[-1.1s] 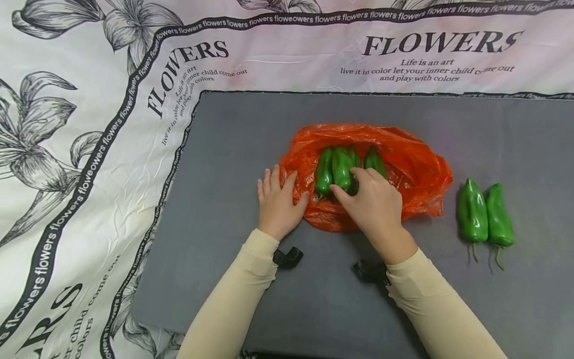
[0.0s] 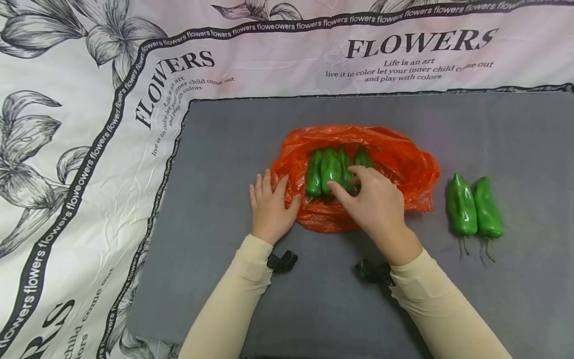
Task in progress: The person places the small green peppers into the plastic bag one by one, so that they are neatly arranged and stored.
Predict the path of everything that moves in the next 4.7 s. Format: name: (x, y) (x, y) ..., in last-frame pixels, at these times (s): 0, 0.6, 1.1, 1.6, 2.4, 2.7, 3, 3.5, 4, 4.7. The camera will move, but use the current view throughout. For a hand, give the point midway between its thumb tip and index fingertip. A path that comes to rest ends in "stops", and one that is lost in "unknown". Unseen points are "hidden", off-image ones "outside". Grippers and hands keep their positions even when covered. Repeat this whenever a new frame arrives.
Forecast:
right hand: (343, 178) (354, 177) (369, 184) (388, 191) (412, 198) (424, 199) (439, 199) (460, 207) (463, 213) (446, 216)

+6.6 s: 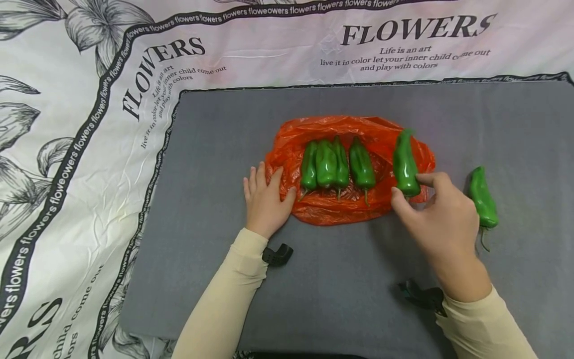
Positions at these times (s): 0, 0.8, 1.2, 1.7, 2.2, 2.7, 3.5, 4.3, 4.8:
small green pepper: (405, 165) (363, 165) (359, 164) (353, 163) stops
right hand: (412, 183) (370, 183) (365, 181) (361, 178) (357, 177) (360, 177) (388, 180) (423, 182) (446, 188)

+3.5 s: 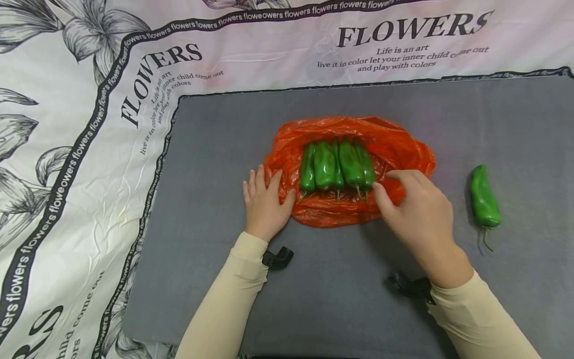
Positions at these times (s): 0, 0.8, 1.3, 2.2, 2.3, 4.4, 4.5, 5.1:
small green pepper: (484, 198) (484, 198) (484, 198) (484, 198) (484, 198) (465, 173) (464, 171) (448, 156)
right hand: (385, 181) (421, 183) (445, 188) (494, 192) (495, 193) (468, 181) (466, 179) (449, 165)

